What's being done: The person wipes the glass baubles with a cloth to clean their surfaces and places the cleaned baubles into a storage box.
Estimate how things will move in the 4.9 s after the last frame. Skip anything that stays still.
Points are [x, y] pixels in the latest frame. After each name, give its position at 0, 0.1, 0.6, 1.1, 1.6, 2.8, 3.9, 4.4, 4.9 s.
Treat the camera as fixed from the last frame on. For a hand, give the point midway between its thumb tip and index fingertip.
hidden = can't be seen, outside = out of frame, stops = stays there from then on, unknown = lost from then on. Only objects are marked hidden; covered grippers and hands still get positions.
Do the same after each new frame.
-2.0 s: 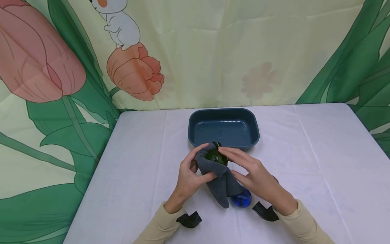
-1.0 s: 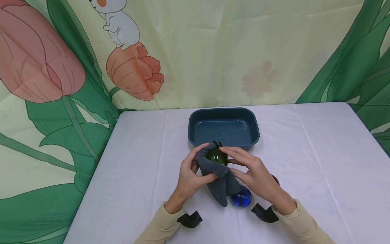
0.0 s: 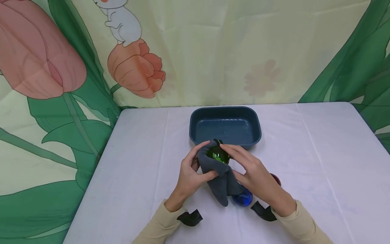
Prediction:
dark grey cloth: [220, 175] [220, 175] [217, 175] [214, 175] [204, 172] [203, 174] [205, 177] stops
green glass ball: [218, 157] [217, 156] [214, 157] [215, 156] [220, 144] [214, 133] [202, 139] stops
left hand: [216, 156] [216, 156] [213, 155] [210, 157] [199, 159] [198, 163] [202, 167] [203, 169] [203, 170]
right hand: [228, 160] [227, 161] [224, 161] [219, 163] [221, 149] [213, 132] [231, 177] [239, 202] [241, 198]

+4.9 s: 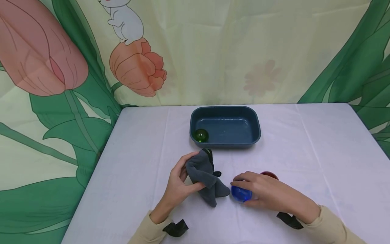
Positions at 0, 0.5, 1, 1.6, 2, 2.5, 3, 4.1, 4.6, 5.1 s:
dark grey cloth: [206, 176] [213, 175] [223, 176] [224, 176] [221, 178] [221, 177] [221, 175] [223, 175] stops
blue glass ball: [241, 191] [237, 169] [229, 162] [224, 159] [221, 159] [220, 157] [220, 157] [222, 156] stops
left hand: [204, 168] [211, 165] [220, 161] [222, 161] [218, 160] [218, 157] [217, 158] [219, 156] stops
right hand: [241, 196] [236, 175] [232, 169] [229, 167] [224, 163] [226, 162] [229, 163] [229, 160] stops

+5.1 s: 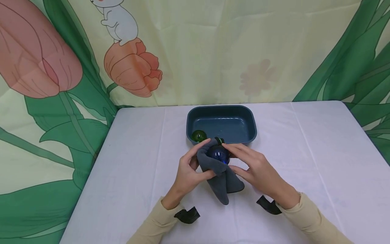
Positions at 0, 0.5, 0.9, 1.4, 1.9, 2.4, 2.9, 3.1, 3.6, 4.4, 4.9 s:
dark grey cloth: [219, 173] [219, 173] [220, 176] [220, 175] [220, 175] [221, 175] [223, 175] [222, 174] [217, 168] [208, 169] [206, 171]
blue glass ball: [218, 155] [217, 156] [217, 160] [219, 159] [220, 158] [220, 156] [222, 154] [222, 153] [219, 152] [221, 135] [223, 132]
left hand: [216, 155] [215, 154] [216, 157] [218, 158] [217, 156] [218, 155] [219, 155] [219, 155] [213, 152] [205, 158] [202, 161]
right hand: [227, 158] [227, 162] [228, 159] [229, 160] [228, 163] [231, 158] [230, 159] [230, 156] [226, 152] [225, 136] [224, 133]

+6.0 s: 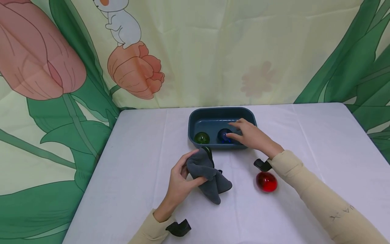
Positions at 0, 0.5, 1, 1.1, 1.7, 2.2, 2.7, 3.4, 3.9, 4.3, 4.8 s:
dark grey cloth: [208, 174] [208, 175] [209, 176] [209, 176] [209, 175] [210, 176] [213, 173] [220, 173] [222, 173] [218, 174] [220, 176]
red glass ball: [266, 182] [266, 182] [266, 182] [266, 182] [266, 182] [265, 178] [253, 167] [234, 159] [226, 158] [220, 159] [220, 159]
left hand: [205, 163] [204, 164] [205, 165] [205, 165] [206, 165] [206, 165] [211, 163] [218, 161] [220, 160] [215, 161] [216, 161]
right hand: [231, 131] [241, 144] [252, 167] [255, 172] [264, 188] [263, 182] [251, 172] [233, 162] [225, 159] stops

